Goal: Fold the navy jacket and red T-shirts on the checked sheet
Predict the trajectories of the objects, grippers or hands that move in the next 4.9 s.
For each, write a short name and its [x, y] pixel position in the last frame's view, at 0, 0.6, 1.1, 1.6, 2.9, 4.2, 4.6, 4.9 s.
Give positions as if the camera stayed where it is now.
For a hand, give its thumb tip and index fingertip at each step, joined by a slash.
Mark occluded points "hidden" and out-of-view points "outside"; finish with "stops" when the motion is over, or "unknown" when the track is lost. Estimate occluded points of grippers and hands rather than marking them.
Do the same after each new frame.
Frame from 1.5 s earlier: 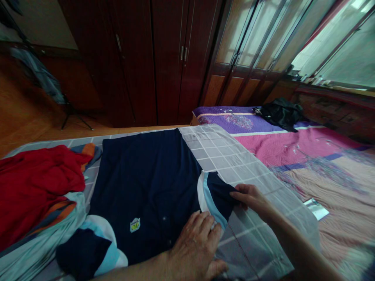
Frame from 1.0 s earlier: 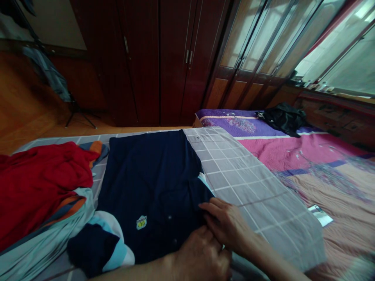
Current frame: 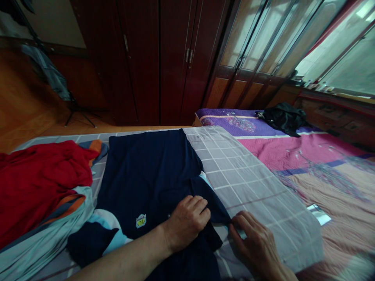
navy polo shirt with light blue and white stripes: [155, 194] [155, 193] [155, 192] [156, 192] [161, 191] [160, 189] [158, 189] [163, 187]
left hand: [204, 215]/[208, 213] [205, 216]/[205, 215] [203, 214]/[209, 212] [203, 213]/[211, 206] [83, 188]/[92, 185] [77, 245]/[81, 227] [49, 254]/[49, 257] [84, 239]/[88, 217]
right hand: [232, 223]/[233, 228] [222, 192]/[218, 191] [210, 172]/[207, 173] [209, 173]/[206, 170] [164, 227]/[153, 197] outside outside unknown

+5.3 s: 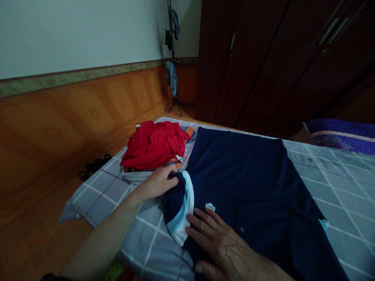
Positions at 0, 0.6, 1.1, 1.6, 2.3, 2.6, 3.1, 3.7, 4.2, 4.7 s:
left hand: [178, 179]/[175, 180] [170, 189]/[163, 190] [160, 198]/[165, 195] [156, 194]/[161, 191] [163, 215]/[170, 202] [157, 207]/[161, 196] [151, 196]/[150, 188] [175, 195]/[176, 191] [197, 229]/[214, 227] [173, 226]/[186, 210]
right hand: [199, 270]/[183, 229] [199, 268]/[185, 227] [188, 181]/[182, 180] [177, 172]/[173, 174] [176, 184]/[175, 184] [176, 172]/[173, 172] [186, 171]/[181, 165] [168, 238]/[177, 201] [207, 203]/[203, 199] [203, 181]/[201, 182]

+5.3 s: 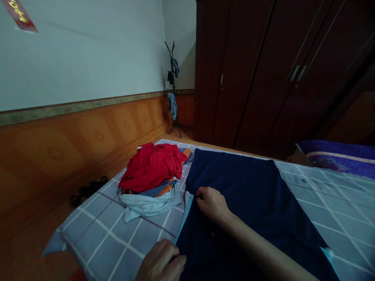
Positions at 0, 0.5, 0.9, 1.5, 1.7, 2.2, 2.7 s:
navy polo shirt with light blue and white stripes: [241, 222] [242, 222] [245, 227] [244, 227] [243, 228] [244, 232] [239, 229]
left hand: [171, 256]/[185, 260] [164, 259]/[184, 242] [164, 259]/[180, 247] [166, 271]/[175, 272] [165, 274]/outside [188, 241]/[196, 229] [200, 170]/[201, 165]
right hand: [201, 199]/[197, 199] [201, 198]/[197, 198] [199, 200]/[196, 199] [199, 201]/[194, 201] [197, 201]/[196, 200] [210, 250]/[202, 222] [260, 240]/[257, 214]

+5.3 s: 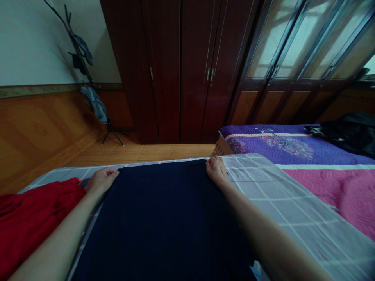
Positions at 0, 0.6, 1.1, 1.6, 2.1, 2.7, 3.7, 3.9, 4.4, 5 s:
navy polo shirt with light blue and white stripes: [167, 254] [168, 263] [172, 265] [173, 262] [170, 263] [168, 262] [166, 270] [167, 273] [164, 280] [166, 276]
left hand: [118, 172]/[116, 174] [121, 168]/[120, 171] [125, 171]/[123, 173] [119, 169]/[119, 171] [116, 169]/[117, 171] [146, 175]/[145, 164] [147, 179]/[144, 167] [147, 178]/[144, 167] unknown
right hand: [208, 162]/[208, 165] [209, 162]/[209, 165] [207, 163]/[209, 165] [211, 161]/[212, 163] [207, 162]/[209, 164] [204, 165]/[208, 156] [210, 216]/[208, 189] [206, 232]/[201, 205] [212, 257]/[205, 219] outside/[184, 270]

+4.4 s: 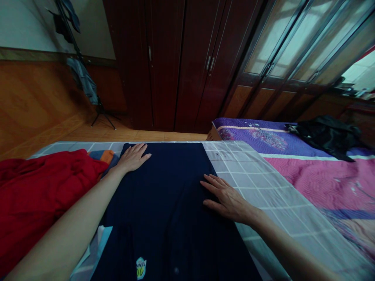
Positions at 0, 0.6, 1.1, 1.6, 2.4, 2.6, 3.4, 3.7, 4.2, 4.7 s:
navy polo shirt with light blue and white stripes: [169, 219] [170, 217] [170, 216] [171, 216] [171, 239] [171, 238] [172, 231] [171, 188] [169, 178] [169, 179]
right hand: [204, 204]/[199, 183] [194, 248]/[184, 210] [190, 239]/[194, 227] [194, 252]/[208, 255] outside outside outside [209, 172]/[208, 172] [200, 160]/[199, 160] [204, 154]/[201, 153]

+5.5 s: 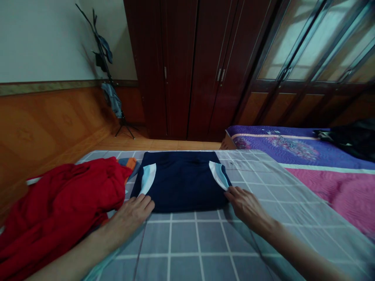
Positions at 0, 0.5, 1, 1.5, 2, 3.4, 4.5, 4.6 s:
navy polo shirt with light blue and white stripes: [180, 183] [184, 223] [184, 220] [184, 221] [185, 221] [184, 221] [187, 220] [187, 220]
left hand: [136, 210]/[150, 209] [128, 259]/[147, 240] [162, 180]/[164, 177] [160, 179]/[161, 174] [165, 180]/[165, 172] [167, 182]/[171, 174] [195, 166]/[197, 165] [193, 164]/[195, 164]
right hand: [237, 199]/[228, 200] [262, 234]/[247, 220] [233, 190]/[230, 190] [231, 188]/[226, 185] [233, 187]/[225, 185] [202, 197]/[197, 177] [205, 195]/[199, 186] [204, 195]/[199, 184]

